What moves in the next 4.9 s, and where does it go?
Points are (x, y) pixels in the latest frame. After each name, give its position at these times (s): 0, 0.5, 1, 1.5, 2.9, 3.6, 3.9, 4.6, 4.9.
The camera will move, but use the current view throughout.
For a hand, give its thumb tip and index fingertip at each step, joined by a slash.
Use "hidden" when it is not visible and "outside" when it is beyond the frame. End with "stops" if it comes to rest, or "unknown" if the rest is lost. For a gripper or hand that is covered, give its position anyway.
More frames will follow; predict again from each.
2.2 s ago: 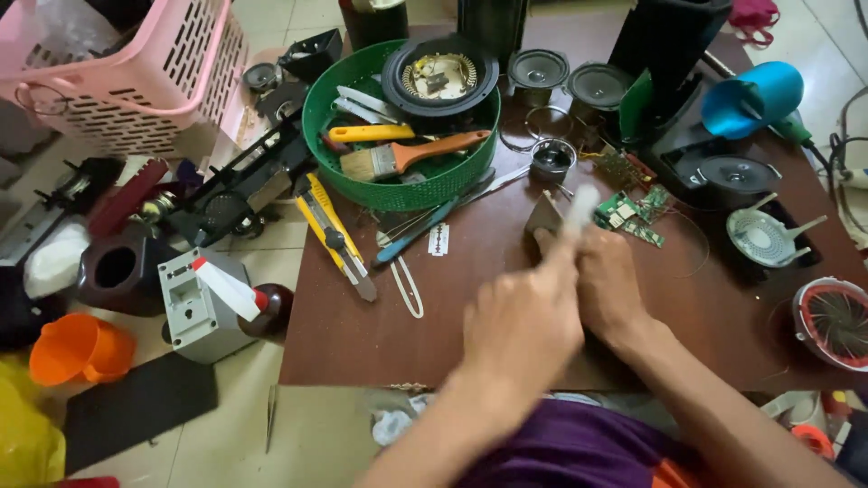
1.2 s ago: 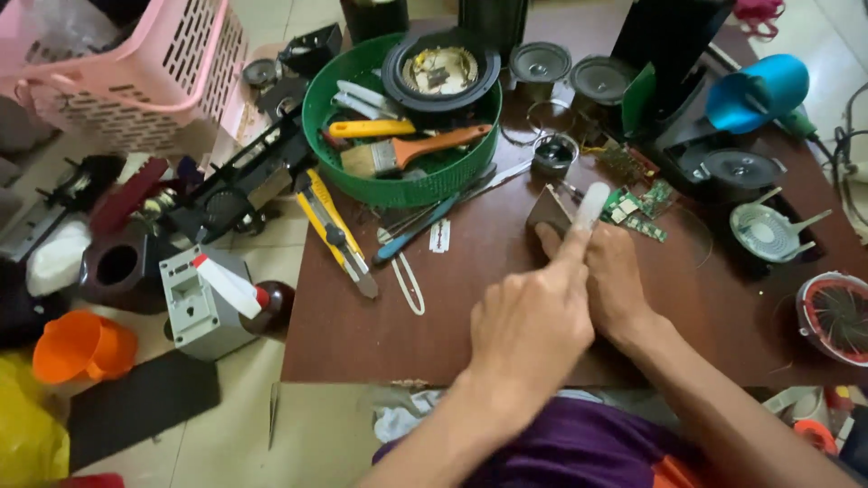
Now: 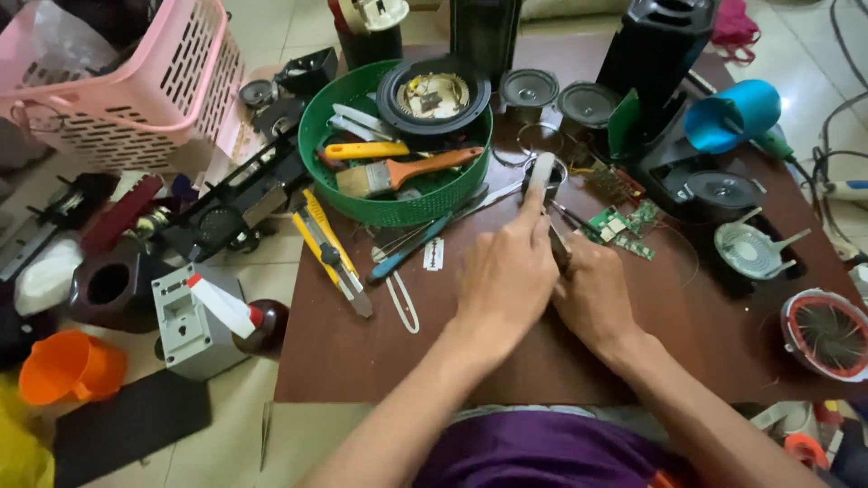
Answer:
flat metal file: (537, 186) (571, 226) (544, 193) (574, 233) (571, 217) (508, 201) (554, 220) (514, 202) (522, 208)
grey rectangular block: (559, 248) (535, 234) (558, 246) (539, 231) (530, 235) (538, 236) (527, 235) (542, 238) (546, 240)
left hand: (540, 227)/(542, 187) (577, 280)/(589, 239) (542, 237)/(549, 202) (573, 296)/(584, 251) (552, 280)/(566, 228) (505, 246)/(507, 214) (551, 268)/(561, 237) (510, 241)/(514, 214) (521, 245)/(521, 219)
right hand: (534, 261)/(558, 277) (544, 266)/(553, 283) (535, 260)/(553, 272) (545, 260)/(557, 273) (524, 260)/(555, 275) (540, 239)/(553, 260) (548, 251)/(557, 254) (543, 242)/(568, 261) (543, 244)/(569, 263)

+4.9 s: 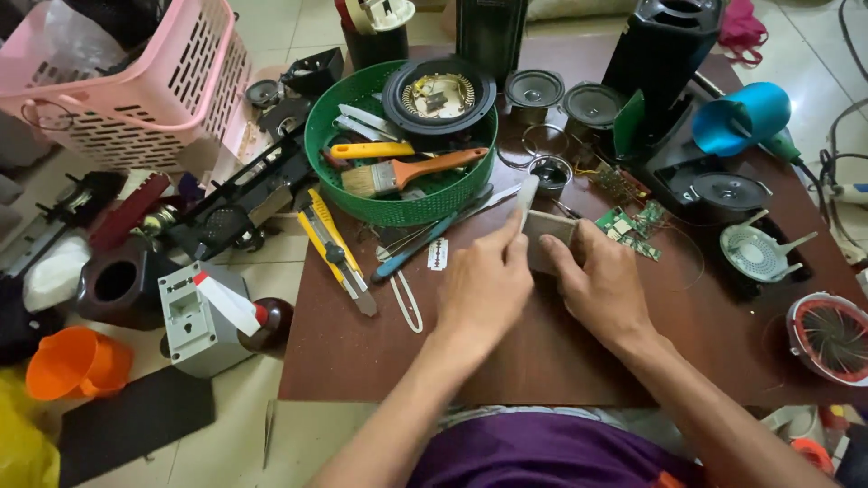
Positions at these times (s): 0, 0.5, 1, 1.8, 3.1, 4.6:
flat metal file: (523, 207) (566, 224) (536, 219) (561, 223) (572, 225) (507, 261)
grey rectangular block: (548, 240) (530, 239) (554, 234) (532, 239) (539, 236) (524, 266)
left hand: (522, 244)/(523, 218) (563, 283)/(571, 246) (537, 264)/(546, 240) (580, 289)/(564, 242) (588, 297)/(559, 204) (499, 315)/(497, 272)
right hand: (545, 243)/(571, 263) (544, 252)/(562, 259) (545, 247)/(565, 261) (540, 260)/(565, 261) (550, 247)/(568, 258) (536, 261)/(542, 246)

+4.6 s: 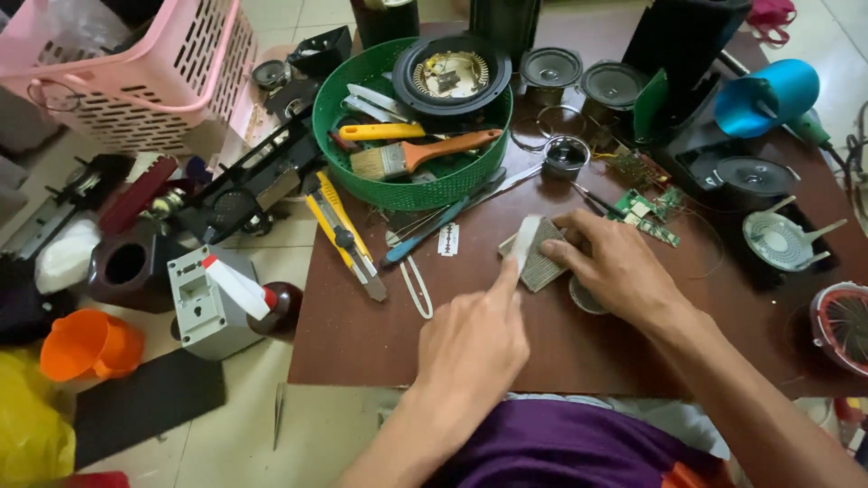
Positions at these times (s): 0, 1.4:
flat metal file: (521, 248) (504, 242)
left hand: (512, 303)/(510, 260) (498, 286)/(496, 249)
right hand: (550, 249)/(556, 234) (534, 280)/(588, 241)

